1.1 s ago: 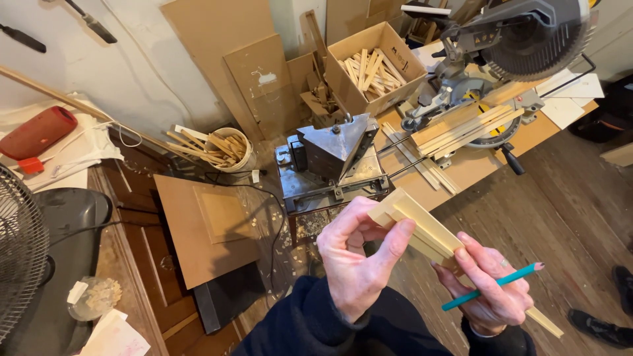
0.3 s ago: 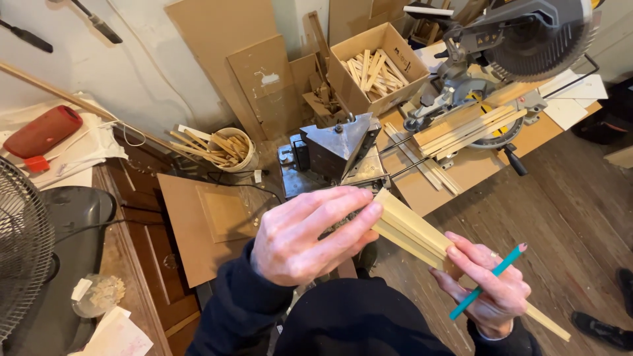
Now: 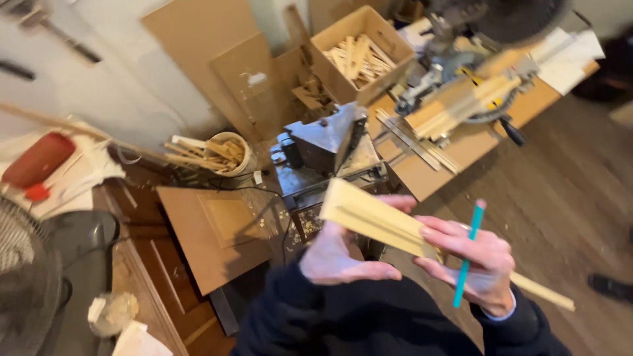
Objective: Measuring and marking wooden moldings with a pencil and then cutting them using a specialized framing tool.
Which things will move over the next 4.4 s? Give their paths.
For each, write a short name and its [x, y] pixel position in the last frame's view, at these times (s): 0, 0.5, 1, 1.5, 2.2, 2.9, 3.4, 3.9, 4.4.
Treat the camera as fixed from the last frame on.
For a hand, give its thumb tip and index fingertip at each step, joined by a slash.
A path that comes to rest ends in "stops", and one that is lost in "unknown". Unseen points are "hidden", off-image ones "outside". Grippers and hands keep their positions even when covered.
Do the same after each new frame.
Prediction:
teal pencil: [469, 254] [459, 252] [461, 256] [471, 260] [470, 261] [385, 263] [515, 268] [464, 258] [462, 259]
long pale wooden molding: [447, 242] [454, 244] [451, 229] [455, 234] [453, 226] [408, 235] [431, 210] [424, 208] [418, 208]
short mitered wooden molding: [381, 230] [367, 231] [335, 244] [342, 245] [352, 261] [337, 241] [298, 213] [286, 211] [278, 225]
left hand: [398, 280]/[399, 204] [406, 256]/[403, 214] [381, 247]/[363, 213] [385, 254]/[366, 217] [407, 260]/[395, 223] [416, 243]/[405, 209] [332, 213]/[331, 191] [310, 210]/[307, 184] [311, 227]/[304, 192]
right hand: [420, 260]/[429, 230] [408, 264]/[414, 230] [408, 245]/[414, 228] [415, 249]/[422, 233] [413, 237]/[425, 231] [339, 268]/[322, 237] [525, 265]/[479, 230] [432, 244]/[435, 230] [428, 239]/[428, 234]

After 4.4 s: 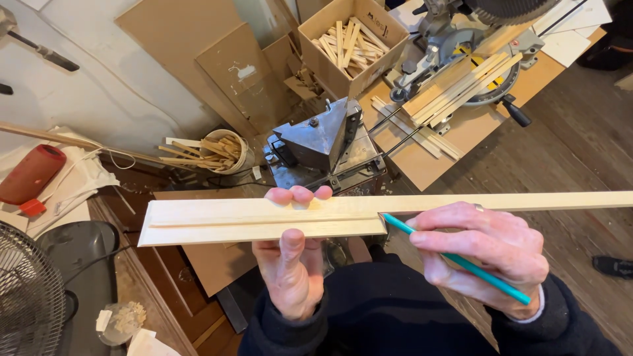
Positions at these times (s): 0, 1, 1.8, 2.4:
teal pencil: [455, 258] [583, 217] [558, 176] [439, 159]
long pale wooden molding: [408, 205] [525, 184] [490, 151] [414, 163]
short mitered wooden molding: [263, 232] [436, 138] [411, 130] [390, 108]
left hand: [296, 234]/[288, 196] [456, 147]/[448, 133] [411, 142]/[403, 139] [335, 218]/[338, 200]
right hand: [419, 237]/[418, 234] [553, 217]/[552, 200] [540, 178]/[540, 168] [426, 170]/[417, 164]

